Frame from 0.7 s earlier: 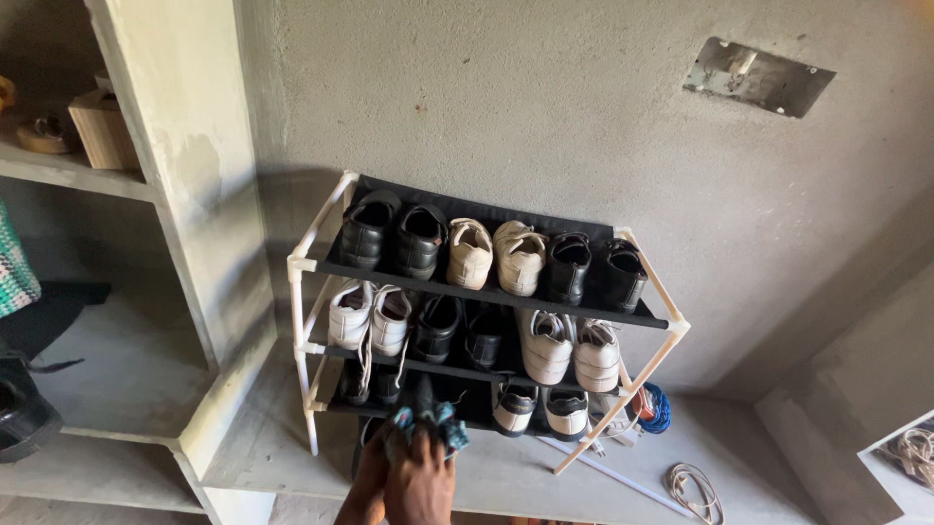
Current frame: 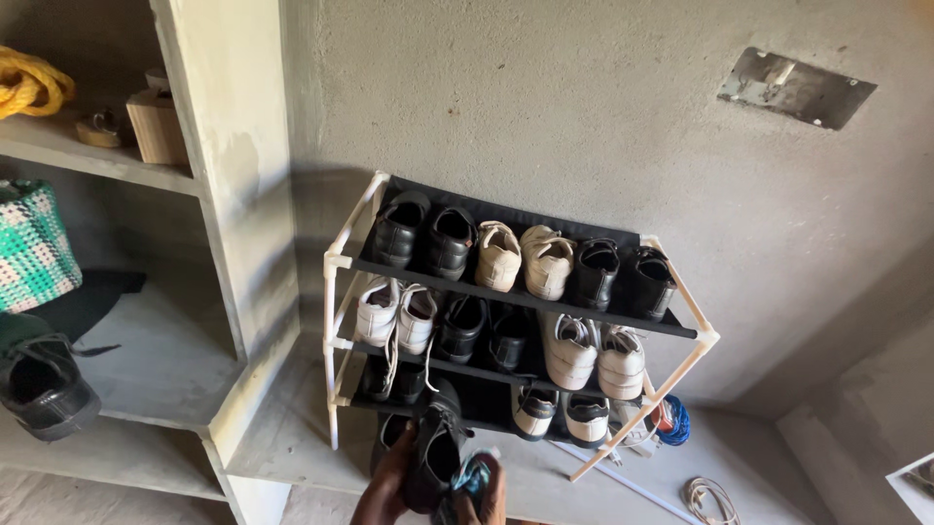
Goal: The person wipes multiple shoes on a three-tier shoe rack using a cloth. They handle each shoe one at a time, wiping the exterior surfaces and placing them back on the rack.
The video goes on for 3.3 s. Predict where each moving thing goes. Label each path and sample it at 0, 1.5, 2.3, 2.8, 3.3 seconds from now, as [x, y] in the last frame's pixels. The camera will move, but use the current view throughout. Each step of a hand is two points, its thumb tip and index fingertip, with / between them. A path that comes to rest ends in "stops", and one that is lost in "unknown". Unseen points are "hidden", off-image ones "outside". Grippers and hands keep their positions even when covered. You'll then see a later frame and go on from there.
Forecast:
black leather shoe: [435, 451] [418, 447] [418, 441] [445, 456] [435, 475]
blue-green patterned cloth: [471, 478] [439, 391] [439, 482] [469, 402] [471, 405]
left hand: [411, 427]/[438, 433] [406, 416]/[405, 410] [395, 407]/[433, 427] [458, 433]/[461, 421] [438, 426]/[446, 422]
right hand: [460, 486]/[477, 449] [411, 403]/[426, 376] [423, 498]/[436, 465] [451, 419]/[471, 391] [452, 422]/[468, 404]

